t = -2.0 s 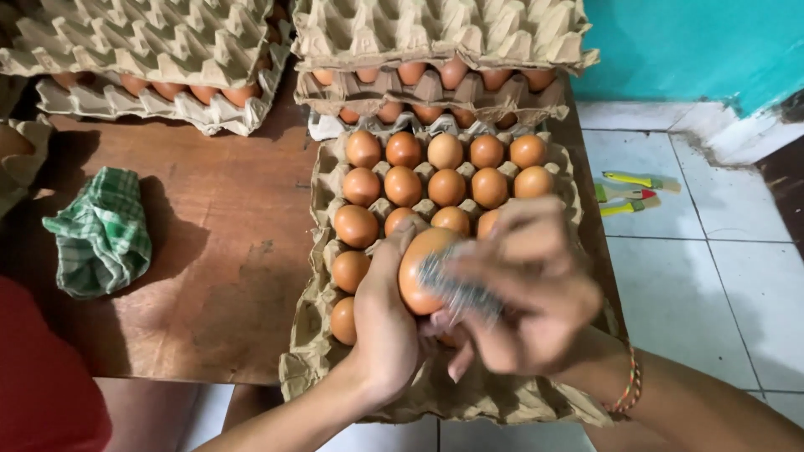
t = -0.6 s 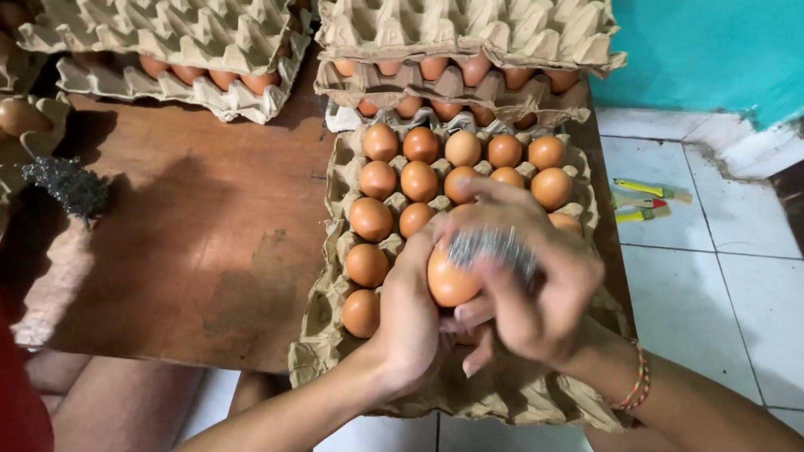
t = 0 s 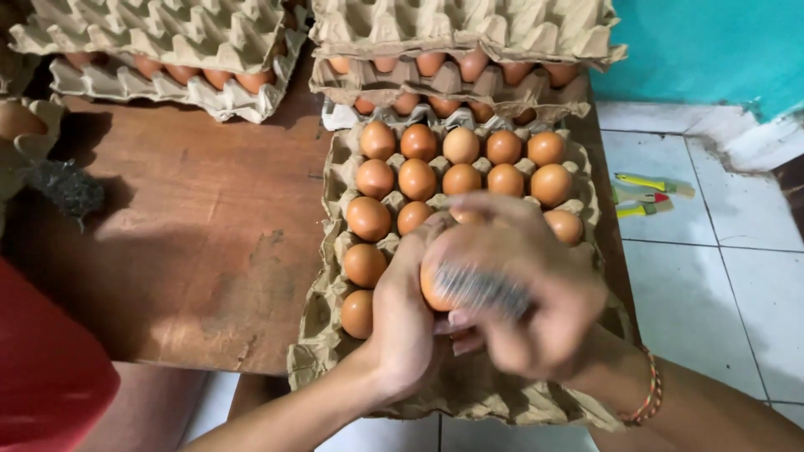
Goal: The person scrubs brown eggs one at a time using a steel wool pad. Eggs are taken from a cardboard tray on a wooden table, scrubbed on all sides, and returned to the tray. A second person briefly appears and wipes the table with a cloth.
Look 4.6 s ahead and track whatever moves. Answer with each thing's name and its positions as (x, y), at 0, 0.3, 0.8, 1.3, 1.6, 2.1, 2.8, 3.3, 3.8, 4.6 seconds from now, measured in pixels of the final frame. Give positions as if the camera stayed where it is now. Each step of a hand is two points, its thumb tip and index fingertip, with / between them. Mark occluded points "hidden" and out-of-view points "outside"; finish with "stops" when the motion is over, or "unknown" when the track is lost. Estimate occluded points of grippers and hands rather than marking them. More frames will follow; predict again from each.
brown egg: (450, 269) (448, 251) (442, 260) (442, 254) (443, 246) (447, 256) (453, 244) (451, 259) (442, 252) (452, 247)
steel wool pad: (482, 290) (463, 296) (494, 241) (489, 214) (481, 251) (492, 229) (452, 305) (489, 224) (488, 212) (461, 305)
left hand: (437, 224)/(464, 247) (425, 215)/(457, 229) (429, 212)/(460, 268) (424, 210)/(448, 277) (398, 186)/(467, 220) (428, 200)/(483, 297) (417, 216)/(447, 224) (428, 208)/(457, 289) (420, 204)/(435, 288) (413, 222)/(451, 203)
right hand: (481, 295)/(452, 248) (467, 291)/(434, 275) (484, 244)/(459, 210) (487, 215)/(461, 202) (469, 247)/(460, 226) (484, 236)/(466, 188) (467, 299)/(430, 278) (482, 223)/(465, 192) (482, 214)/(457, 208) (475, 325)/(436, 284)

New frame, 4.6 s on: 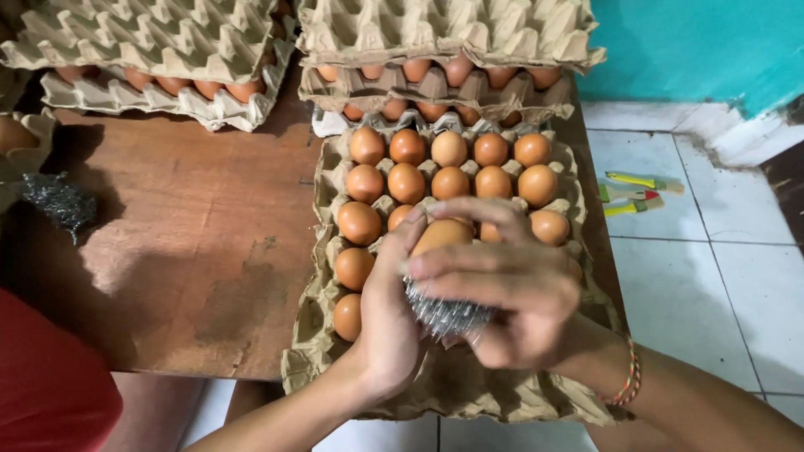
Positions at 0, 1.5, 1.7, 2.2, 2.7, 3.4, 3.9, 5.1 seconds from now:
steel wool pad: (448, 308) (455, 278) (458, 290) (464, 311) (484, 236) (450, 309) (462, 287) (452, 310)
left hand: (403, 227)/(441, 208) (409, 204)/(436, 268) (407, 209)/(428, 276) (420, 206)/(450, 270) (405, 209)/(450, 254) (395, 225)/(426, 232) (410, 222)/(424, 259) (412, 216)/(429, 251)
right hand: (462, 327)/(425, 288) (447, 271)/(435, 248) (453, 280)/(436, 268) (492, 343)/(446, 285) (470, 245)/(457, 204) (464, 315)/(423, 282) (471, 284)/(438, 245) (486, 364)/(430, 281)

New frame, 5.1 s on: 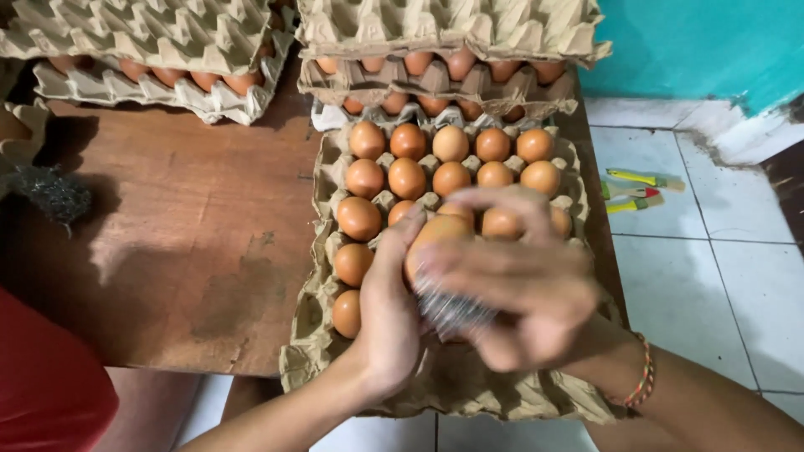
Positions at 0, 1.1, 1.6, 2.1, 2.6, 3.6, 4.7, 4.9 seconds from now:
steel wool pad: (454, 305) (456, 308) (457, 281) (491, 254) (493, 264) (468, 328) (455, 329) (484, 272)
left hand: (413, 210)/(430, 246) (419, 204)/(433, 260) (396, 214)/(420, 226) (413, 206)/(451, 242) (417, 209)/(456, 269) (426, 224)/(470, 207) (419, 214)/(452, 241) (421, 210)/(443, 279)
right hand: (489, 359)/(432, 276) (482, 327)/(438, 285) (452, 273)/(438, 246) (472, 259)/(467, 220) (471, 263)/(466, 226) (501, 369)/(439, 305) (474, 323)/(436, 283) (483, 257)/(452, 236)

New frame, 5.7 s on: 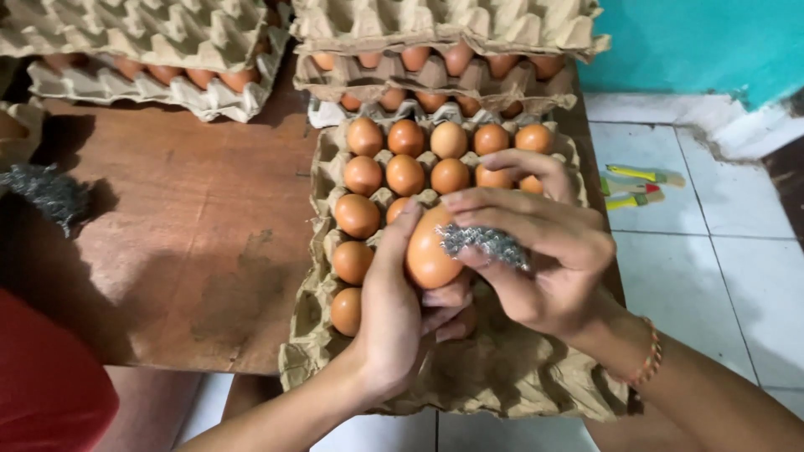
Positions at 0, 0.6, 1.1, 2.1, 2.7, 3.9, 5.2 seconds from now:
brown egg: (435, 249) (454, 227) (452, 201) (419, 233) (438, 245) (434, 258) (462, 283)
steel wool pad: (482, 246) (483, 252) (546, 196) (510, 219) (479, 251) (459, 287) (570, 127)
left hand: (412, 203)/(437, 275) (436, 204)/(461, 231) (453, 213)/(451, 172) (384, 162)/(458, 249) (407, 186)/(491, 251) (402, 222)/(433, 246) (438, 210)/(500, 303)
right hand: (462, 249)/(459, 221) (462, 250)/(453, 235) (522, 197)/(527, 166) (499, 225)/(492, 186) (453, 249)/(450, 226) (463, 291)/(443, 264) (571, 126)/(540, 122)

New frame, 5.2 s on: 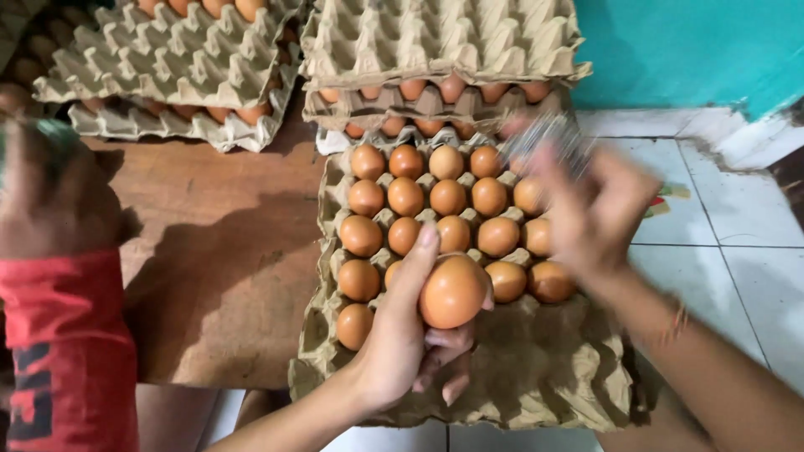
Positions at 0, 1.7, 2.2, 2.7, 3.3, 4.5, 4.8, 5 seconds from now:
brown egg: (452, 291) (426, 281) (426, 283) (426, 280) (427, 281) (420, 265) (413, 271) (419, 274)
steel wool pad: (548, 146) hidden hidden hidden hidden (437, 223) (433, 248) (438, 239)
left hand: (427, 224)/(488, 310) (444, 229)/(456, 270) (438, 251)/(457, 275) (430, 254)/(456, 277) (426, 252)/(456, 274) (392, 219)/(434, 242) (378, 223)/(421, 257) (394, 233)/(424, 254)

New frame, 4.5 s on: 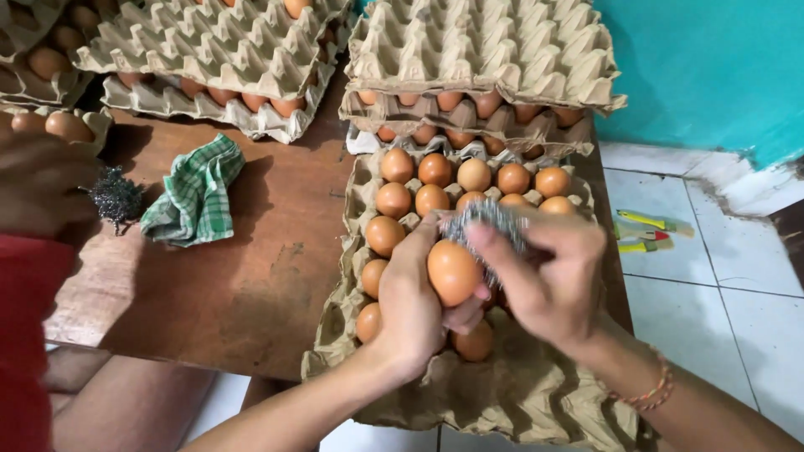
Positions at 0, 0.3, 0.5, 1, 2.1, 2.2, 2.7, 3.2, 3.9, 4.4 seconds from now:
brown egg: (455, 272) (446, 278) (450, 282) (442, 281) (448, 289) (449, 289) (444, 285) (440, 284) (444, 277) (453, 280)
steel wool pad: (485, 234) (478, 257) (482, 249) (484, 254) (489, 264) (488, 249) (483, 256) (483, 267) (477, 240) (490, 225)
left hand: (430, 225)/(470, 251) (415, 227)/(455, 265) (429, 239)/(457, 262) (422, 242)/(447, 263) (431, 236)/(457, 269) (431, 239)/(460, 266) (430, 235)/(458, 271) (426, 235)/(450, 260) (424, 227)/(455, 280) (432, 228)/(470, 300)
right hand: (469, 247)/(449, 220) (455, 267)/(448, 257) (462, 258)/(452, 237) (458, 262)/(461, 256) (467, 271)/(477, 279) (468, 266)/(477, 280) (463, 266)/(477, 273) (460, 276)/(473, 273) (450, 253)/(459, 256) (464, 230)/(473, 240)

